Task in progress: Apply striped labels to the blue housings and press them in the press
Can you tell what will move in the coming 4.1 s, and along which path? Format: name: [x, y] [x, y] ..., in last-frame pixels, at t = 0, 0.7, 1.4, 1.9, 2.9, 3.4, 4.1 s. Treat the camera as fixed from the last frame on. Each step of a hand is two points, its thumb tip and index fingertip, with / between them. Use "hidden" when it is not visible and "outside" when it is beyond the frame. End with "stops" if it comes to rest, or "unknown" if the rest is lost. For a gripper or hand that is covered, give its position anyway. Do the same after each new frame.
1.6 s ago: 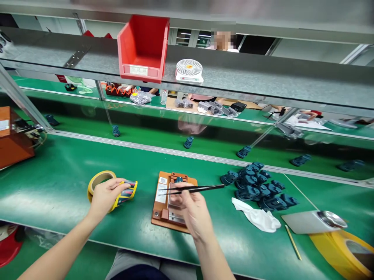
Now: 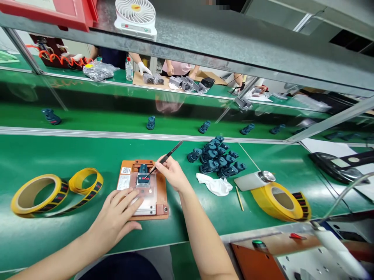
black tweezers: [164, 159] [163, 159] [183, 154] [184, 187] [189, 198] stops
clear hinged jig cover: [144, 194] [144, 195] [144, 195] [140, 247] [135, 245] [135, 251] [135, 251]
blue housing: [143, 174] [143, 174] [143, 174] [143, 174] [143, 177] [139, 181] [146, 176]
left hand: [139, 220]/[144, 200] [138, 216]/[143, 200] [143, 211]/[145, 181] [130, 261]/[141, 262] [128, 234]/[135, 216] [136, 165]/[144, 157] [142, 162]/[150, 156]
right hand: [155, 163]/[157, 163] [154, 164]/[157, 164] [171, 155]/[170, 157] [181, 186]/[178, 177] [141, 184]/[146, 171] [137, 195]/[144, 175] [147, 178]/[147, 178]

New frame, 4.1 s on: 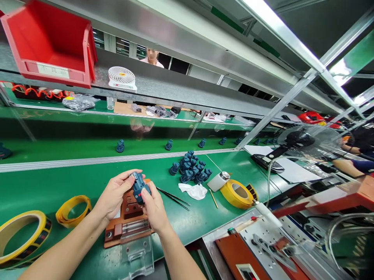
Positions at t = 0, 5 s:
blue housing: [140, 187] [159, 255]
dark label with red stripe: [141, 195] [167, 249]
left hand: [137, 175]/[141, 171] [146, 278]/[155, 257]
right hand: [141, 188]/[140, 191] [147, 256]/[158, 238]

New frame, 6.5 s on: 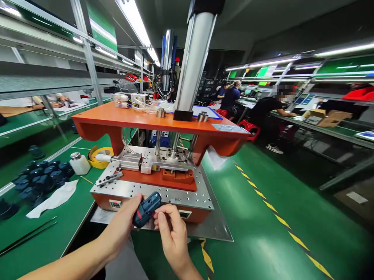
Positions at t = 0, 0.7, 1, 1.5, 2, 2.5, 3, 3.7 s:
blue housing: [147, 209] [168, 197] [162, 191] [161, 191] [161, 190] [161, 191] [161, 191] [159, 188]
dark label with red stripe: [139, 215] [160, 199] [156, 193] [155, 192] [155, 192] [154, 192] [155, 192] [153, 189]
left hand: [142, 191]/[152, 204] [171, 209]/[169, 190] [164, 198]/[162, 185] [161, 199]/[160, 185] [162, 197]/[161, 185] [161, 197]/[161, 185] [161, 197]/[160, 185] [159, 195]/[160, 180]
right hand: [161, 213]/[157, 212] [182, 193]/[180, 187] [187, 185]/[184, 189] [189, 187]/[185, 192] [189, 188]/[185, 192] [189, 189]/[185, 193] [189, 190]/[186, 194] [178, 170]/[177, 163]

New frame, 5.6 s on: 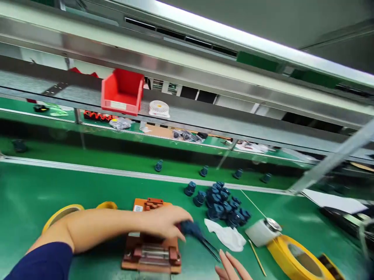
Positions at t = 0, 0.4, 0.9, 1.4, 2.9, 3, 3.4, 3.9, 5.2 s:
yellow label roll: [62, 215] [62, 215] [62, 215] [62, 215] [62, 215] [62, 215] [62, 215] [66, 220] [68, 228]
black tweezers: [207, 247] [207, 247] [207, 247] [192, 232] [200, 235] [200, 235] [194, 231] [193, 227] [172, 203]
clear hinged jig cover: [154, 276] hidden hidden hidden hidden outside [151, 245] [150, 251] [150, 251]
blue housing: [190, 229] [104, 153] [102, 155] stops
blue housing: [158, 166] [158, 166] [158, 166] [167, 168] [155, 219] stops
left hand: [183, 238]/[187, 223] [113, 155]/[110, 153] [146, 155]/[144, 152] [169, 161]/[172, 161] unknown

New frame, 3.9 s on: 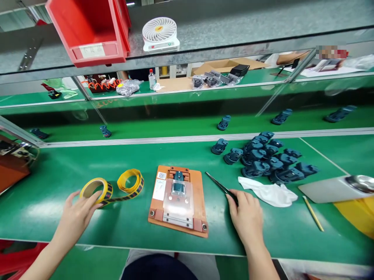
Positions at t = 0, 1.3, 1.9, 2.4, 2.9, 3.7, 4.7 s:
yellow label roll: [95, 192] [89, 206] [83, 209] [85, 208] [90, 201] [97, 200] [97, 200]
black tweezers: [224, 189] [189, 181] [148, 175] [153, 174] [203, 171] stops
dark label with red stripe: hidden [132, 180] [126, 187] [129, 188] [178, 186] stops
left hand: [98, 205]/[101, 194] [130, 180]/[128, 176] [123, 190]/[122, 184] [127, 188]/[129, 185] [142, 172]/[136, 163] [176, 228]/[182, 212] [179, 224]/[183, 196]
right hand: [229, 196]/[229, 193] [180, 181]/[175, 175] [141, 179]/[145, 174] [144, 179]/[147, 176] [192, 175]/[193, 175] [193, 176]/[194, 177] [196, 172]/[196, 173]

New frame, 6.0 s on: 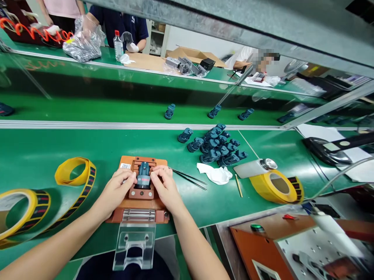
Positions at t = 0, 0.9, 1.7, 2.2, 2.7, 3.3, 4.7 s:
blue housing: [143, 175] [144, 174] [144, 174] [143, 176] [142, 170] [147, 179] [131, 187]
dark label with red stripe: [143, 180] [143, 180] [143, 181] [143, 181] [144, 178] [149, 196] hidden
left hand: [136, 175]/[137, 185] [140, 177]/[138, 184] [139, 177]/[138, 185] [134, 171]/[132, 177] [135, 158]/[140, 146] [140, 172]/[143, 154] [143, 167]/[139, 176]
right hand: [153, 174]/[151, 181] [149, 174]/[151, 179] [150, 184]/[142, 179] [139, 189]/[148, 175] [148, 191]/[155, 166] [153, 193]/[157, 180] [136, 195]/[132, 182]

